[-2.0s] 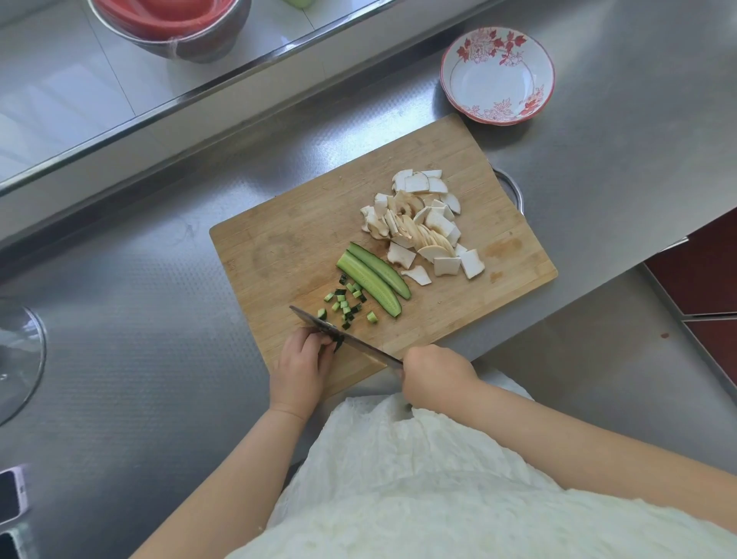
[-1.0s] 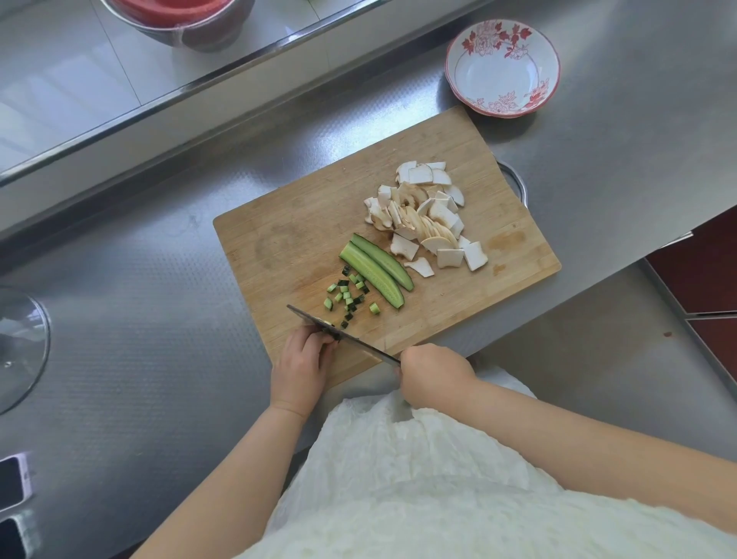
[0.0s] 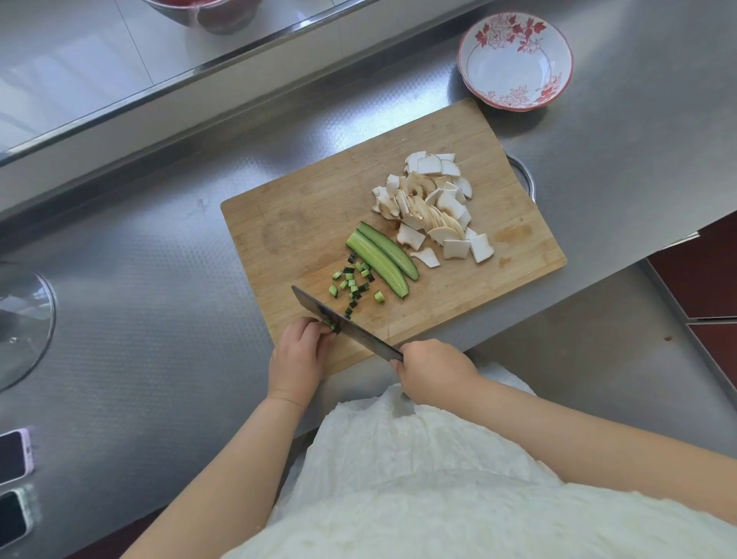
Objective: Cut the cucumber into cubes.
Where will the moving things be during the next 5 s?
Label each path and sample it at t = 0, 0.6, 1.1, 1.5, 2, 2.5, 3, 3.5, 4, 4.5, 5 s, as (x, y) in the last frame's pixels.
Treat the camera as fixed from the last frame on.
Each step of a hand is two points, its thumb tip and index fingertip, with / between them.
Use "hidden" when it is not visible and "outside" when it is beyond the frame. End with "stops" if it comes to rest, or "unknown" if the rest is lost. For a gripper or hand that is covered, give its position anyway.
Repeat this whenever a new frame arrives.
kitchen cleaver: (349, 328) (358, 315) (345, 330) (370, 289) (386, 294) (386, 292) (381, 282) (370, 277) (379, 246) (383, 270) (401, 265)
long cucumber slab: (379, 263) (379, 263) (379, 263) (379, 263) (385, 269) (396, 270) (367, 203) (291, 253) (347, 291) (365, 287) (365, 287)
pile of diced cucumber: (352, 282) (352, 282) (352, 282) (369, 260) (396, 203) stops
left hand: (329, 332)/(325, 333) (317, 333)/(314, 334) (274, 328)/(268, 319) (301, 240)/(297, 234) (378, 249)/(351, 228) (384, 247)/(368, 237) (340, 182)/(343, 183) (249, 232)/(266, 231) (310, 270)/(314, 273) (361, 234)/(356, 242) (360, 226)/(350, 243)
right hand: (396, 358)/(411, 371) (398, 344)/(415, 360) (392, 346)/(411, 356) (417, 312)/(433, 322) (428, 310)/(443, 316) (426, 309)/(442, 317) (422, 301)/(440, 312) (409, 295)/(430, 302) (413, 270)/(428, 281) (424, 274)/(413, 255) (459, 294)/(459, 278)

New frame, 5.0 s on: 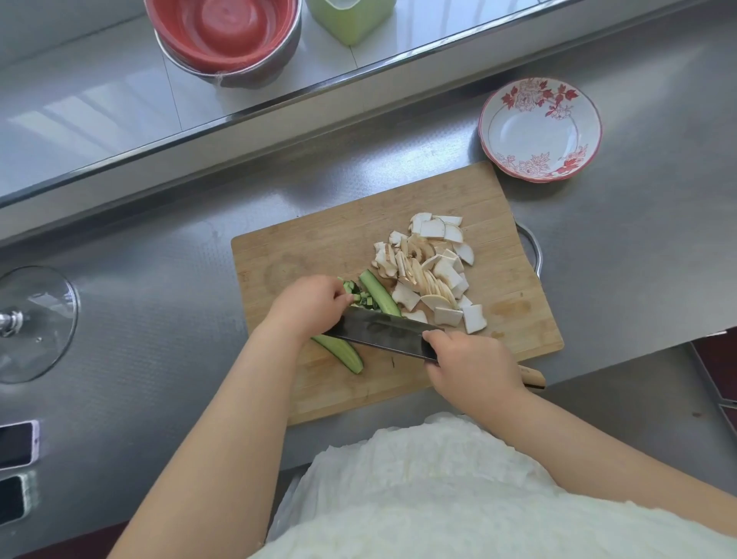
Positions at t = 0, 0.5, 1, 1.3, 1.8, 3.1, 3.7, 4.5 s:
kitchen cleaver: (383, 332) (391, 340) (370, 322) (377, 327) (377, 340) (327, 342) stops
long cucumber slab: (340, 349) (340, 349) (329, 342) (331, 341) (335, 346) (328, 338) stops
pile of diced cucumber: (359, 296) (359, 296) (359, 296) (319, 305) (324, 307) (350, 303) stops
left hand: (350, 289)/(338, 302) (381, 306)/(370, 325) (302, 304)/(302, 299) (291, 304)/(294, 314) (326, 310)/(319, 306) (324, 336)/(320, 340) stops
right hand: (436, 372)/(439, 356) (426, 354)/(424, 336) (415, 356)/(412, 362) (417, 367)/(416, 381) (410, 377)/(408, 387) (372, 372)/(368, 368) (374, 367)/(369, 361) (375, 363)/(367, 356)

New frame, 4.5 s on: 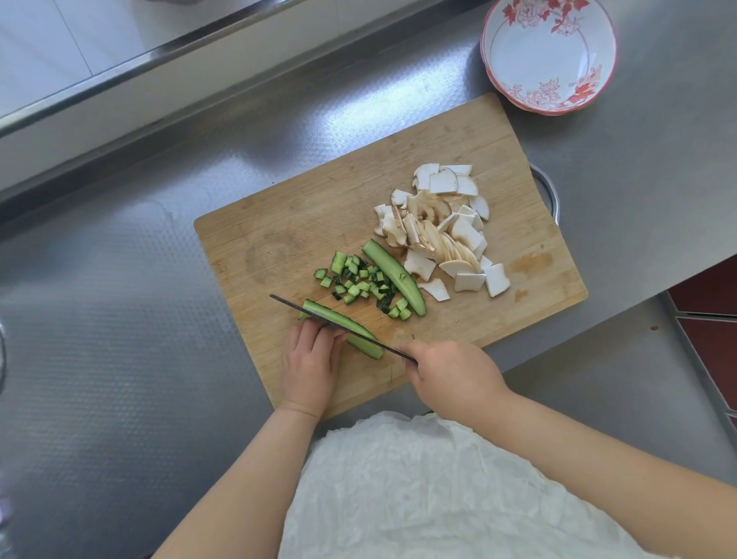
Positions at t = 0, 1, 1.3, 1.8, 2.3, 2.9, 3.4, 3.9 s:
kitchen cleaver: (346, 330) (355, 317) (354, 332) (360, 336) (341, 349) (342, 337) stops
long cucumber slab: (346, 327) (352, 334) (353, 343) (353, 343) (353, 343) (345, 332) stops
left hand: (339, 325)/(332, 330) (340, 330)/(335, 328) (314, 274)/(318, 277) (401, 303)/(346, 312) (259, 327)/(268, 321) (339, 336)/(332, 337) stops
right hand: (406, 349)/(391, 341) (413, 345)/(416, 351) (421, 352)/(404, 345) (399, 351)/(398, 347) (411, 366)/(406, 360) (408, 357)/(400, 356) stops

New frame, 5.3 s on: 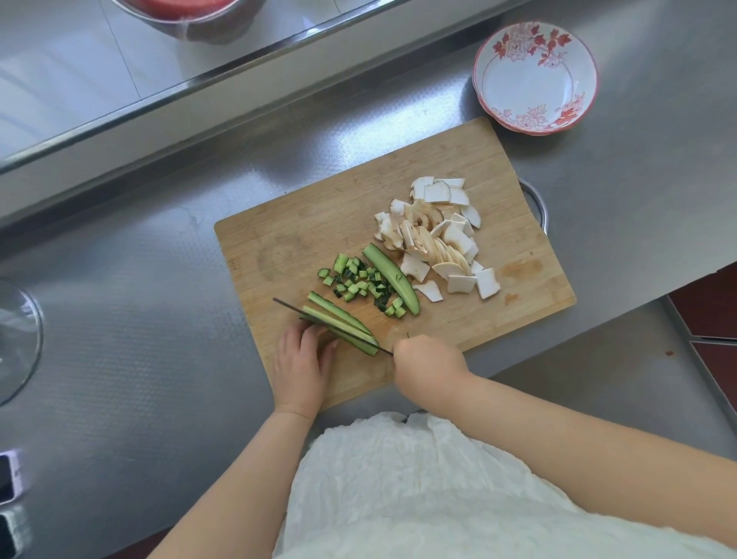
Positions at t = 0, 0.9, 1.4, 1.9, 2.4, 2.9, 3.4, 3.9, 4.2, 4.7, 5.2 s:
kitchen cleaver: (337, 328) (340, 316) (337, 331) (337, 329) (377, 265) (371, 278) (362, 311) (363, 316) (366, 319) (356, 327) (339, 335)
long cucumber slab: (342, 324) (344, 334) (343, 324) (343, 324) (337, 319) (324, 315) (325, 328) stops
left hand: (333, 340)/(321, 331) (330, 346)/(314, 326) (248, 227)/(275, 247) (320, 174)/(325, 186) (344, 306)/(304, 328) (328, 334)/(304, 310) (331, 338)/(315, 317) (332, 337)/(317, 316) (332, 337)/(318, 315) (330, 338)/(317, 316) (328, 336)/(323, 331)
right hand: (415, 359)/(407, 366) (394, 344)/(401, 354) (404, 347)/(405, 349) (403, 349)/(397, 345) (420, 313)/(414, 304) (415, 322)/(415, 330) (407, 343)/(403, 343) (409, 350)/(414, 358) (410, 353)/(410, 357) (401, 363)/(396, 359) (397, 376)/(382, 364)

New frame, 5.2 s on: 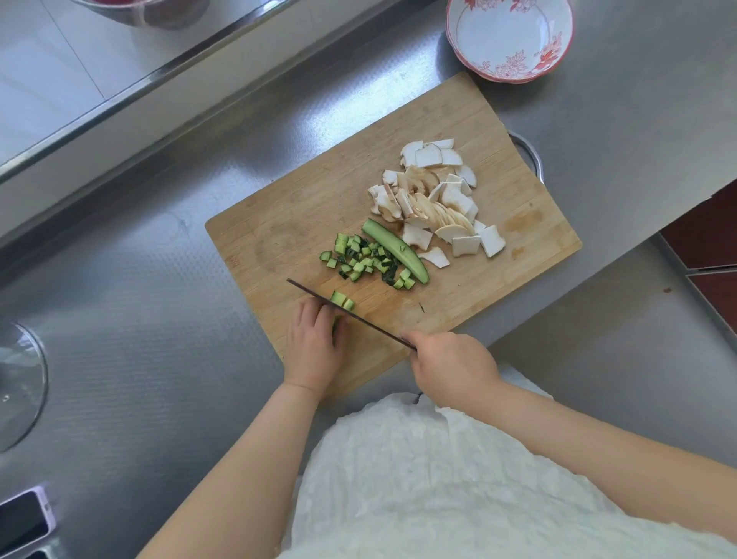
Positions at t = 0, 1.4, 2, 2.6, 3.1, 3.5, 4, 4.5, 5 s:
kitchen cleaver: (352, 315) (349, 319) (358, 313) (381, 287) (363, 307) (381, 293) (359, 308) (372, 303) (356, 319)
long cucumber slab: (336, 311) (335, 314) (328, 326) (349, 309) (351, 304) (351, 307) (349, 309) (344, 314) (343, 317)
left hand: (341, 318)/(335, 314) (337, 325)/(335, 320) (331, 339)/(315, 315) (350, 320)/(337, 299) (348, 314)/(347, 308) (349, 314)/(348, 313) (343, 319)/(340, 315) (342, 318)/(341, 320) (337, 325)/(336, 323)
right hand: (418, 345)/(401, 337) (418, 355)/(410, 356) (413, 343)/(417, 350) (430, 318)/(446, 337) (436, 339)/(424, 341) (418, 331)/(434, 344) (422, 345)/(415, 346) (413, 341)/(425, 352) (421, 355)/(420, 359)

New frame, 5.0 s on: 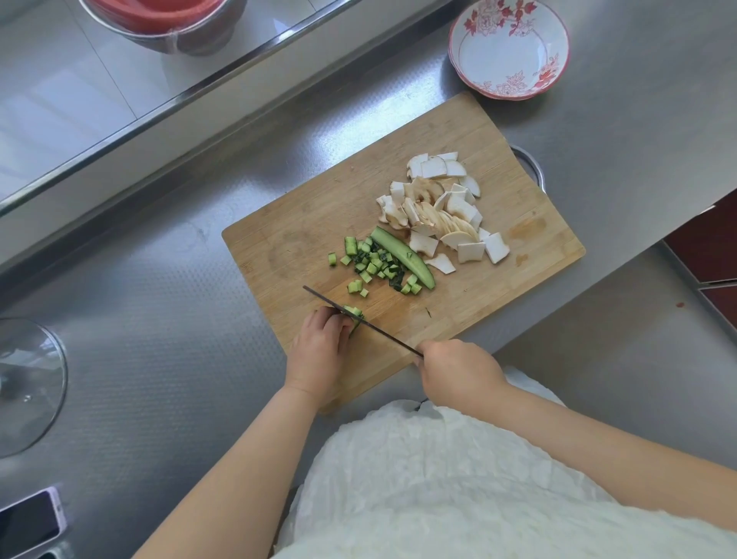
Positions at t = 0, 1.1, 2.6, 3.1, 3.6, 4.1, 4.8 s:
kitchen cleaver: (364, 322) (362, 328) (363, 337) (360, 339) (357, 343) (348, 351) (353, 337)
long cucumber slab: (351, 319) (348, 325) (344, 329) (339, 331) (337, 339) (328, 346) (330, 351)
left hand: (346, 329)/(344, 327) (339, 336)/(340, 332) (335, 343)/(336, 339) (331, 354)/(335, 347) (333, 348)/(333, 347) (318, 353)/(318, 354) (321, 353)/(322, 350)
right hand: (428, 357)/(427, 361) (418, 361)/(425, 368) (424, 370)/(424, 376) (417, 370)/(422, 377) (413, 375)/(419, 386) (401, 377)/(412, 384) (402, 368)/(416, 380)

